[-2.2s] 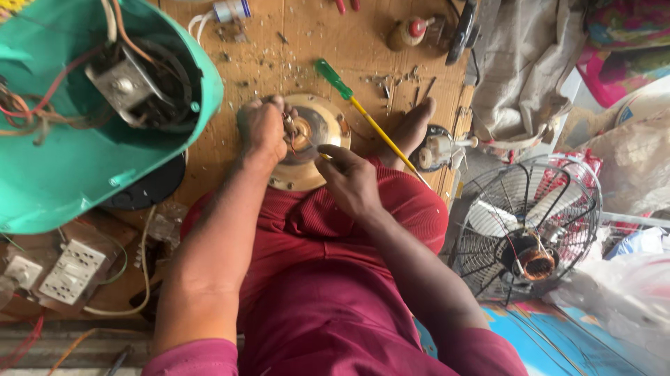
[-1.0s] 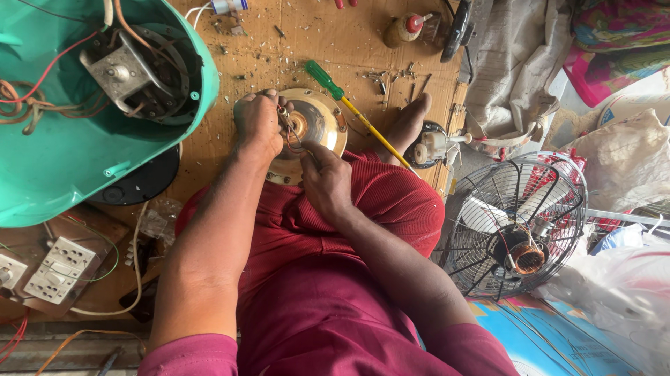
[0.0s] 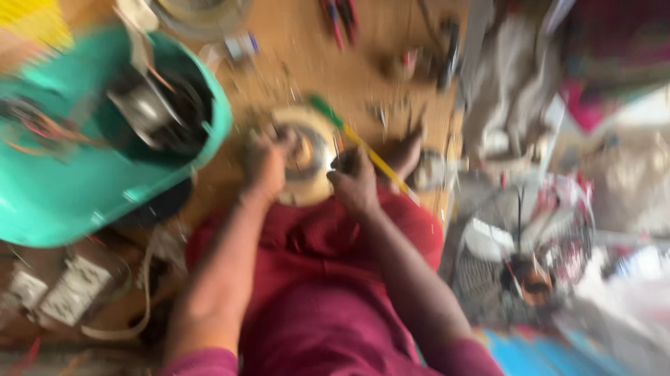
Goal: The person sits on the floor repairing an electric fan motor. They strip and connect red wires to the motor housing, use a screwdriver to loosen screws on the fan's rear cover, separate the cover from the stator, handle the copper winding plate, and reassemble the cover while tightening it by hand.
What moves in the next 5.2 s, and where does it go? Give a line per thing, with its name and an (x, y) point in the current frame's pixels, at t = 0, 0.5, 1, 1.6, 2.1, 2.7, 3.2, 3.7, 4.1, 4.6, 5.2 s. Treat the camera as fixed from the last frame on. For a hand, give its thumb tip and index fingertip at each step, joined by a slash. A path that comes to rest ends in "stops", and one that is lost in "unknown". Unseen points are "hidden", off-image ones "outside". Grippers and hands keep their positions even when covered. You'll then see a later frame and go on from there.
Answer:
round cream fan motor housing with lead wires: (296, 155) (295, 148) (294, 146) (280, 157) (291, 154) (290, 153) stops
small yellow utility knife: (335, 170) hidden hidden (310, 148) (339, 136) (371, 122) stops
left hand: (295, 131)/(295, 132) (300, 105)/(303, 106) (311, 131)/(320, 120) (287, 143)/(281, 136) (284, 163)/(280, 156) (295, 151)/(287, 154) (294, 161)/(283, 156) (290, 168)/(284, 155) (289, 166)/(289, 144) (296, 157)/(290, 140) (287, 155)/(291, 138)
right hand: (321, 171)/(327, 158) (292, 135)/(297, 117) (303, 156)/(310, 156) (302, 157)/(311, 159) (354, 128)/(359, 135) (316, 157)/(314, 160) (324, 134)/(324, 130) (316, 144)/(315, 135) (309, 161)/(306, 155) (291, 158)/(295, 156) (289, 147)/(296, 145)

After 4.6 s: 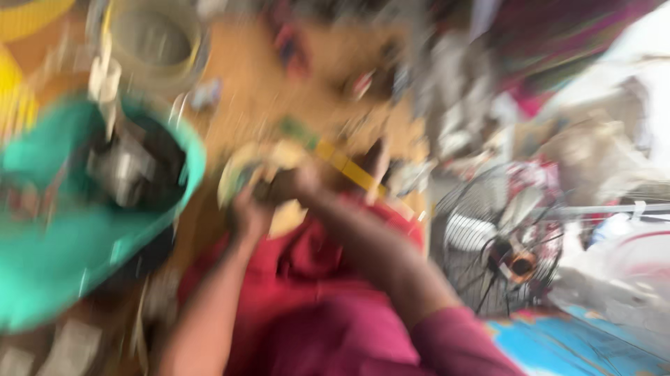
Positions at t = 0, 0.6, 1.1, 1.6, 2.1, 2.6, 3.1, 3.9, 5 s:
left hand: (273, 188)/(265, 174) (264, 188)/(265, 172) (262, 186)/(261, 172) (258, 189)/(254, 171) (256, 198)/(255, 182) (260, 196)/(256, 181) (266, 194)/(261, 185) (267, 199)/(265, 184) (271, 168)/(273, 162)
right hand: (269, 190)/(272, 188) (265, 180)/(272, 177) (245, 189)/(264, 183) (255, 181)/(265, 179) (257, 191)/(262, 185) (266, 189)/(268, 172) (280, 177)/(277, 175) (274, 181)/(275, 170) (269, 179)/(269, 173)

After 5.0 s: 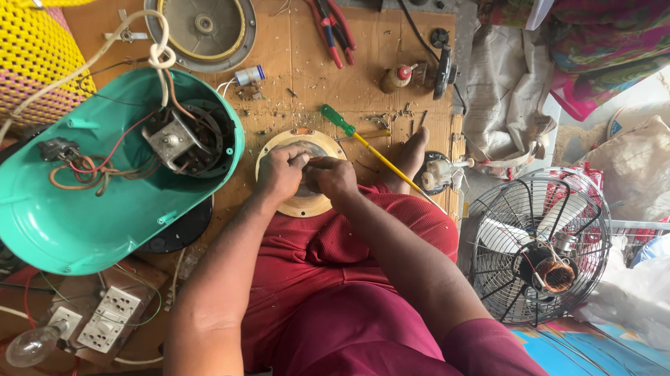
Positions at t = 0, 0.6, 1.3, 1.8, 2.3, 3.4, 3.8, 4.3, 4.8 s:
left hand: (307, 154)/(309, 148) (281, 115)/(288, 111) (305, 158)/(310, 153) (294, 141)/(300, 143) (294, 136)/(297, 139) (291, 151)/(297, 148) (290, 152)/(292, 149) (288, 151)/(290, 148) (296, 164)/(299, 154)
right hand: (304, 165)/(304, 159) (308, 165)/(313, 158) (307, 168)/(304, 162) (306, 174)/(304, 164) (309, 181)/(305, 168) (304, 204)/(304, 166) (311, 218)/(305, 169) (308, 213)/(305, 167) (310, 189)/(312, 183)

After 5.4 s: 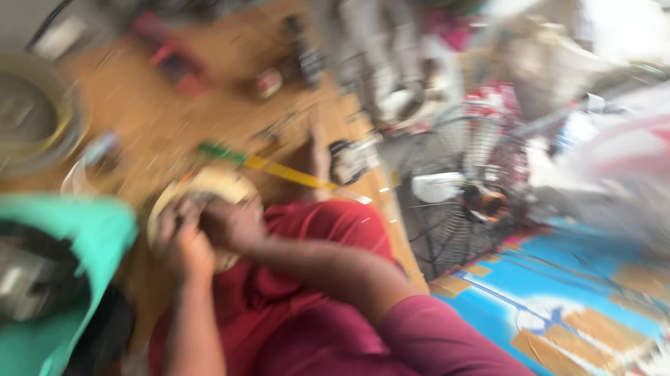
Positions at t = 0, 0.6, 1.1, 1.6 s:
round cream fan motor housing with lead wires: (205, 217) (201, 219) (204, 216) (218, 212)
left hand: (192, 207)/(190, 199) (162, 197)/(166, 197) (184, 203)/(182, 200) (202, 197)/(199, 194)
right hand: (189, 223)/(186, 208) (189, 232)/(185, 214) (229, 237)/(226, 227) (250, 239)/(254, 246)

